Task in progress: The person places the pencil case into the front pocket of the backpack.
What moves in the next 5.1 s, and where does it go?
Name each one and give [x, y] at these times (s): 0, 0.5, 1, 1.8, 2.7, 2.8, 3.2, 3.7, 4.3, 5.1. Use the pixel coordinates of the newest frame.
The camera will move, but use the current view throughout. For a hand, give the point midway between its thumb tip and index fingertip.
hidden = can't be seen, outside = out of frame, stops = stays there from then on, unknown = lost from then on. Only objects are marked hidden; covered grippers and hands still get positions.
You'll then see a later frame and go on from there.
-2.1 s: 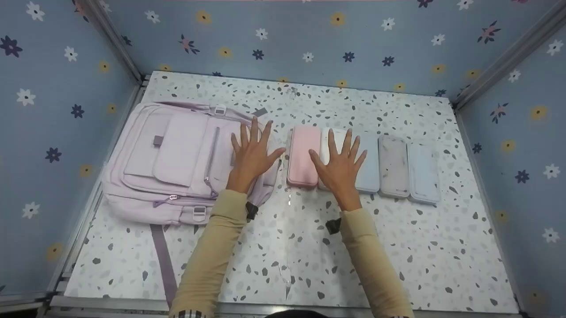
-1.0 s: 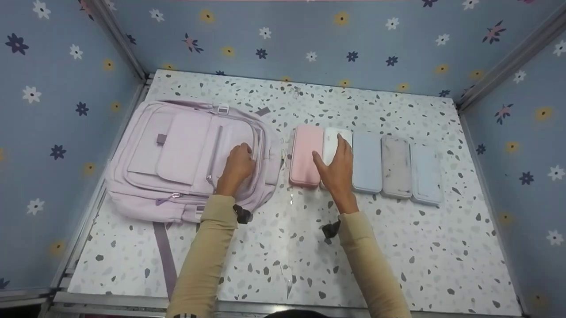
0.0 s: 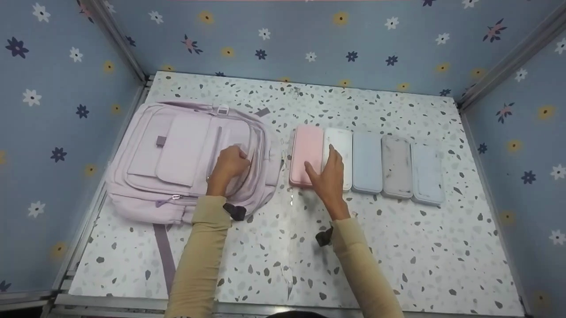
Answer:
pink pencil case: [307, 155] [307, 155] [307, 155] [305, 154] [303, 154] [302, 154] [305, 153] [304, 152] [280, 146] [243, 155]
left hand: [238, 159] [224, 145] [202, 129] [190, 122] stops
right hand: [312, 149] [308, 154] [302, 158] [295, 163] [290, 166] [291, 166] [298, 165] [304, 164] [289, 160] [256, 164]

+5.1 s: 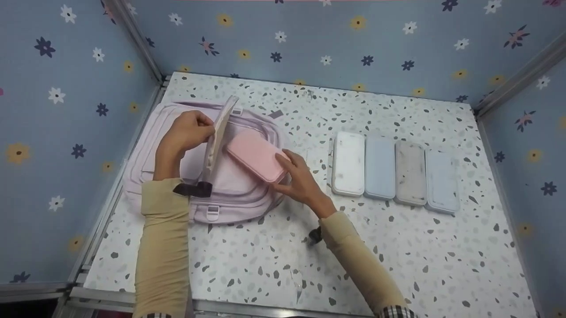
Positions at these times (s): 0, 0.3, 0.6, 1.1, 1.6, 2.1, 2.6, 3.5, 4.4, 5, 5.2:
pink pencil case: [257, 156] [254, 151] [250, 146] [241, 143] [237, 141] [234, 139] [232, 139] stops

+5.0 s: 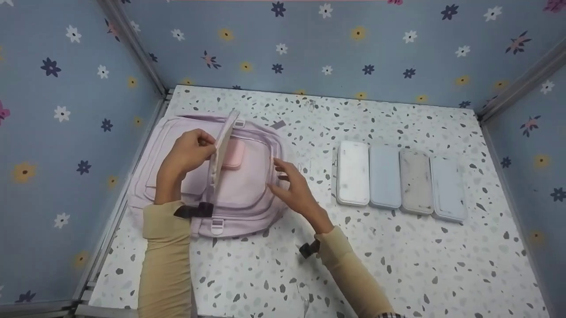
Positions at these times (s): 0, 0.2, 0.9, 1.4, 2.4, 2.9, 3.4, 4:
white pencil case: [353, 173] [353, 173] [353, 173] [353, 173] [352, 172] [351, 171] [350, 170] [342, 165]
right hand: [266, 168] [272, 173] [306, 184] [331, 182] [343, 187] [341, 186] stops

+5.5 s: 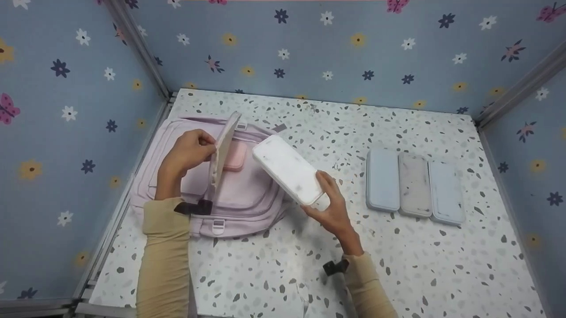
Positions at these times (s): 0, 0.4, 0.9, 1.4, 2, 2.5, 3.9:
white pencil case: [287, 170] [272, 180] [257, 194] [254, 193] [248, 189] [240, 187] [232, 181]
right hand: [303, 185] [288, 191] [274, 201] [269, 198] [264, 189] [252, 184] [240, 177]

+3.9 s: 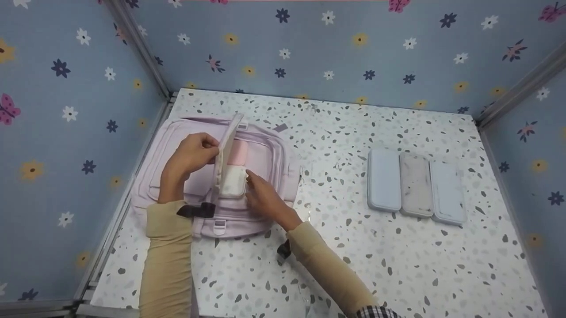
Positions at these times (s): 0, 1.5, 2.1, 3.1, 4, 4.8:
right hand: [241, 177] [255, 170] [276, 170] [300, 170] [331, 173] [359, 179]

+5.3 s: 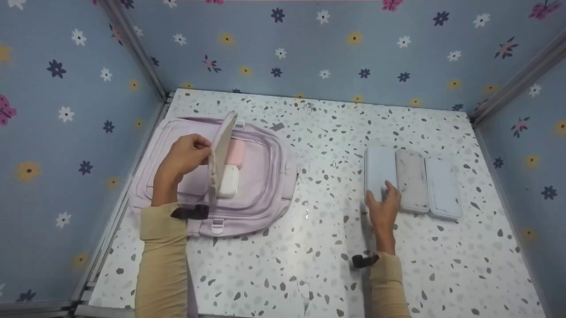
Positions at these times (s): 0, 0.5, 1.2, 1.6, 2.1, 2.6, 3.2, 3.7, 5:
light blue pencil case: [381, 176] [379, 175] [378, 174] [380, 172] [382, 169] [377, 163] [357, 152] [330, 152] [267, 162]

